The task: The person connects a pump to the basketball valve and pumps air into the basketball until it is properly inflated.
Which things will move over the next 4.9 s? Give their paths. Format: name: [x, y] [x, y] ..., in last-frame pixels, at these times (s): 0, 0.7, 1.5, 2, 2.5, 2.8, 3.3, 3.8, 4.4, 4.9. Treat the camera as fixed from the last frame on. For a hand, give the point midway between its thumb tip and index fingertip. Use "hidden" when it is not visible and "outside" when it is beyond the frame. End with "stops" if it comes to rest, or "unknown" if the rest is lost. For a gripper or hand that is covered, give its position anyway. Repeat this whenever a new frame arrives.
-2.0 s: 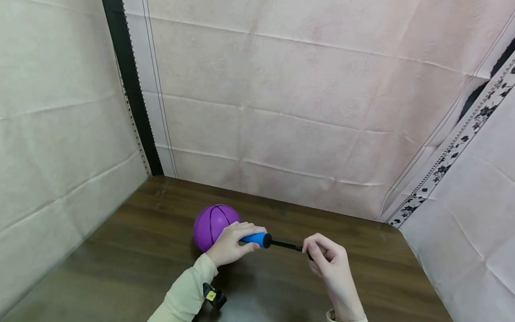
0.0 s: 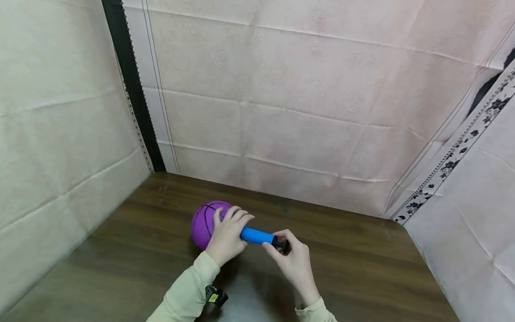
purple basketball: [215, 225] [218, 224] [213, 221] [210, 219] [203, 217] [204, 217] [203, 219] [204, 219] [205, 222] [214, 228]
blue hand pump: [259, 237] [258, 238] [300, 234] [328, 231] [332, 236] [326, 245] [317, 257] stops
left hand: [252, 229] [239, 227] unknown

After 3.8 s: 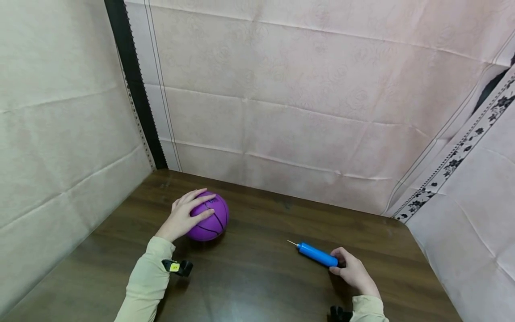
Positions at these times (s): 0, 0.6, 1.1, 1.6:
purple basketball: [206, 216] [208, 219] [216, 225] hidden
left hand: [212, 204] [213, 203] [226, 210] unknown

